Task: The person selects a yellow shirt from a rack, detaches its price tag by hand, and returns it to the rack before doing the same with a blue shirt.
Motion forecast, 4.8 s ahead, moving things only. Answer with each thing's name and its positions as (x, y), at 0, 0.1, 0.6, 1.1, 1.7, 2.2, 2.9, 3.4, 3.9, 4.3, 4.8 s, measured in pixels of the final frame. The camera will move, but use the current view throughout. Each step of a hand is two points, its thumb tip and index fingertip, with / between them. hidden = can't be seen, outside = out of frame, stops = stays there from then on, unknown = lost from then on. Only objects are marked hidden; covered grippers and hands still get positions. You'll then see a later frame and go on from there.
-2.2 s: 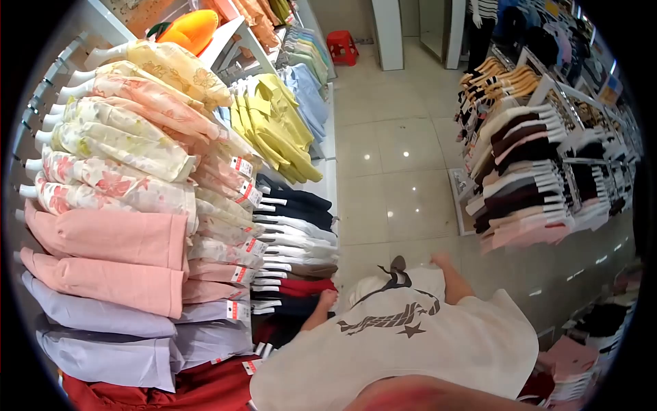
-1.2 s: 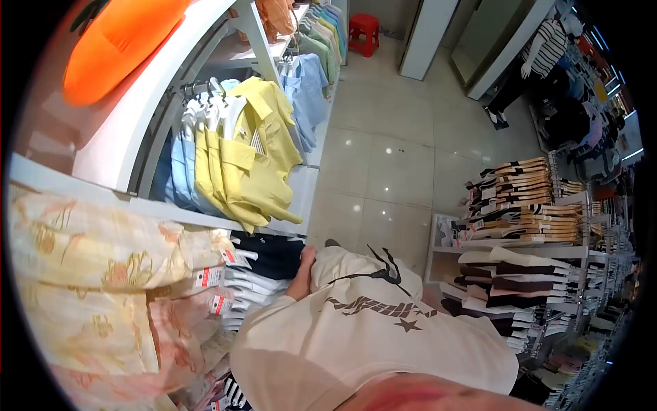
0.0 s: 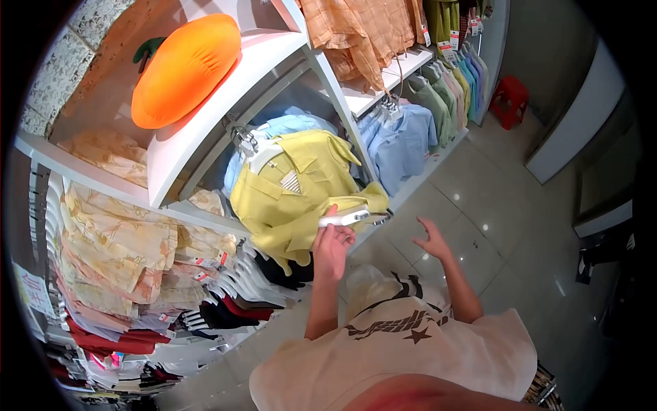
yellow shirt on white hanger: (334, 219) (356, 228) (394, 237) (398, 237) (382, 221) (392, 240) (406, 230) (411, 231) (417, 229) (419, 233) (399, 232)
white paper price tag: hidden hidden hidden hidden hidden hidden (413, 236) (395, 254) (376, 263) (373, 268) hidden
left hand: (330, 223)/(333, 207) (346, 233)/(350, 218) (371, 246)/(367, 233) (369, 245)/(364, 237) (357, 241)/(354, 234) (369, 258)/(366, 247) (375, 252)/(378, 245) (388, 259)/(390, 248) (372, 269)/(380, 255) (366, 274)/(375, 258) (370, 264)/(376, 249)
right hand: (413, 240)/(419, 219) (397, 242)/(398, 214) (424, 248)/(426, 237) (434, 232)/(435, 220) (406, 253)/(402, 244) (409, 244)/(413, 233) (418, 233)/(416, 228) (401, 251)/(396, 250) (410, 246)/(410, 246) (404, 255)/(402, 246) (415, 251)/(410, 239)

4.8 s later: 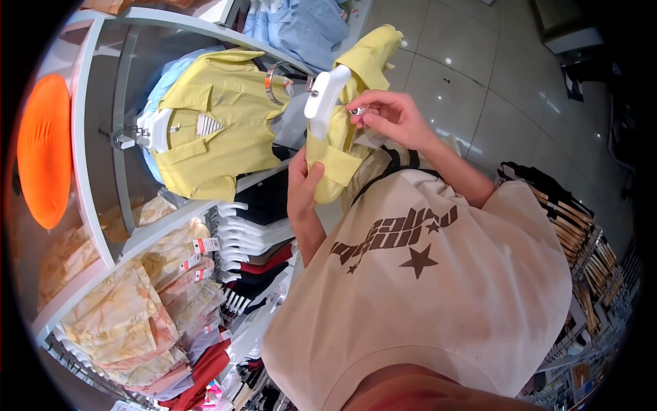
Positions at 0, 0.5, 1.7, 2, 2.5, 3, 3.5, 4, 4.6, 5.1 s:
yellow shirt on white hanger: (344, 103) (340, 100) (342, 129) (347, 124) (351, 121) (351, 117) (341, 115) (341, 117) (338, 114) (341, 122)
left hand: (320, 162)/(322, 139) (321, 157)/(316, 137) (342, 168)/(307, 134) (343, 161)/(346, 159) (343, 162)/(341, 150) (344, 152)/(342, 141) (340, 151)/(337, 143) (345, 153)/(341, 146) (335, 147)/(331, 140) (357, 158)/(348, 148)
right hand: (365, 118)/(348, 107) (363, 119)/(351, 101) (353, 140)/(351, 144) (351, 152)/(350, 153) (361, 157)/(356, 157) (360, 150)/(356, 151) (355, 151)/(352, 145) (360, 152)/(359, 147) (386, 142)/(387, 137) (370, 154)/(368, 151)

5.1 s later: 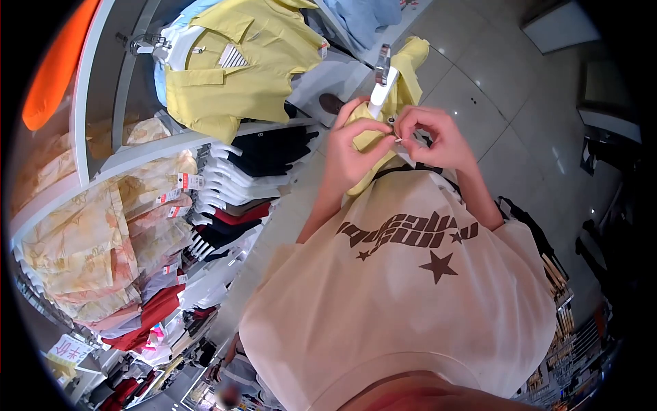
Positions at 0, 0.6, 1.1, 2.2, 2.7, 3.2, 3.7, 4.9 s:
yellow shirt on white hanger: (388, 101) (395, 119) (398, 104) (372, 111) (318, 100) (260, 95) (239, 97) (259, 45)
left hand: (390, 142)/(385, 129) (400, 160)/(396, 147) (394, 145)/(393, 136) (364, 153)/(362, 150) (321, 140)/(316, 138) (271, 128)/(266, 127) (253, 133)/(247, 131) (282, 67)/(276, 66)
right hand: (406, 143)/(407, 140) (409, 156)/(411, 151) (404, 142)/(406, 138) (387, 132)/(385, 116) (328, 134)/(325, 129) (283, 122)/(277, 118) (264, 128)/(257, 125) (295, 65)/(289, 61)

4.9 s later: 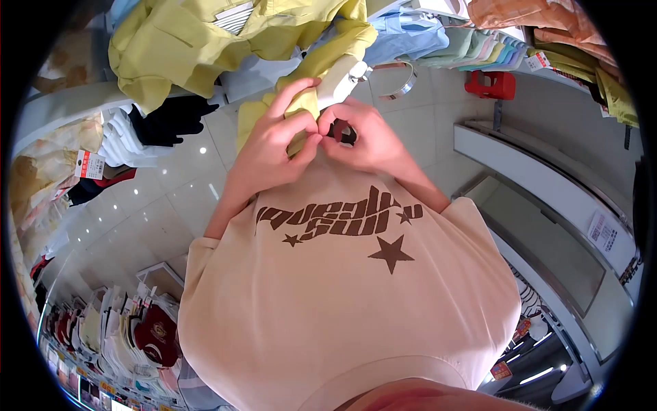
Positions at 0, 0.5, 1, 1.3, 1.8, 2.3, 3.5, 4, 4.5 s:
yellow shirt on white hanger: (313, 80) (298, 85) (269, 92) (278, 101) (280, 108) (284, 108) (272, 112) stops
left hand: (315, 138)/(312, 135) (303, 137)/(299, 134) (268, 149)/(270, 145) (274, 155)/(283, 156) (280, 155)/(278, 155) (284, 156)/(283, 154) (269, 159)/(265, 162) (270, 158)/(261, 161) (272, 159)/(267, 161)
right hand: (326, 142)/(325, 133) (318, 143)/(319, 136) (286, 153)/(286, 148) (293, 164)/(292, 159) (297, 160)/(289, 153) (303, 159)/(296, 152) (281, 166)/(281, 160) (281, 164)/(281, 156) (289, 162)/(287, 155)

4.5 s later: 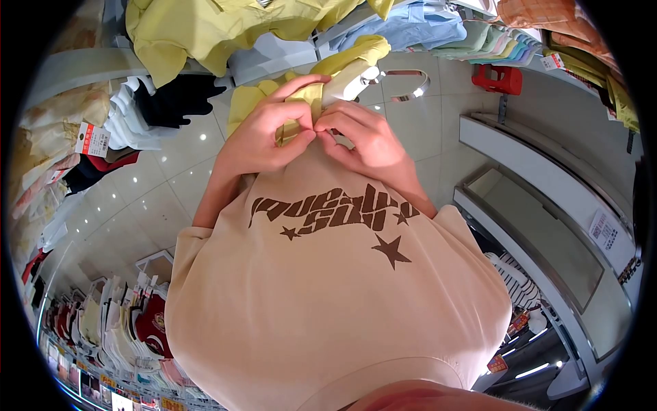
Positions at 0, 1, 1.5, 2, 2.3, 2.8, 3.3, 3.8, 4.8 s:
yellow shirt on white hanger: (316, 80) (326, 61) (352, 44) (346, 52) (346, 58) (353, 71) (344, 83) (331, 72) (306, 66)
white paper price tag: hidden hidden hidden hidden hidden hidden (382, 111) (361, 123) (408, 154)
left hand: (309, 133)/(304, 134) (329, 107)/(327, 98) (354, 86)/(352, 82) (347, 91)/(343, 91) (345, 103)/(344, 104) (341, 108)/(332, 114) (320, 110)/(307, 119) (314, 107)/(319, 99) (303, 89)/(311, 84)
right hand: (326, 137)/(327, 129) (336, 108)/(341, 98) (360, 88)/(365, 82) (352, 100)/(354, 91) (350, 110)/(354, 105) (354, 137)/(353, 138) (361, 108)/(375, 91) (363, 121)/(366, 113) (412, 154)/(415, 150)

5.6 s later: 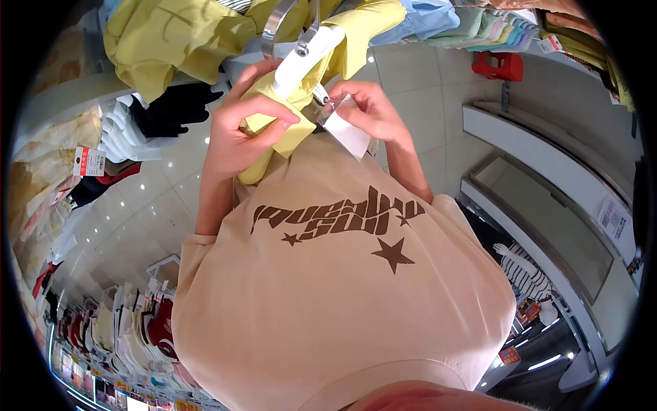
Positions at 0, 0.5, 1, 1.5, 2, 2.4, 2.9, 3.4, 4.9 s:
yellow shirt on white hanger: (303, 74) (288, 70) (287, 71) (293, 73) (294, 69) (294, 68) (297, 68) (283, 66) (298, 67)
white paper price tag: (349, 127) (353, 128) (308, 118) (311, 121) (315, 119) (313, 119) (319, 111) (300, 96) (331, 116)
left hand: (286, 119)/(293, 114) (284, 116)/(285, 102) (298, 111)/(295, 99) (302, 111)/(299, 102) (307, 118)/(304, 106) (309, 118)/(306, 109) (303, 118)/(302, 113) (304, 118)/(293, 87) (320, 108)/(317, 101)
right hand: (337, 110)/(322, 98) (352, 102)/(346, 99) (321, 113)/(317, 101) (326, 106)/(320, 99) (328, 104)/(324, 102) (326, 112)/(320, 107) (351, 80)/(346, 72) (345, 100)/(345, 93) (363, 78)/(357, 78)

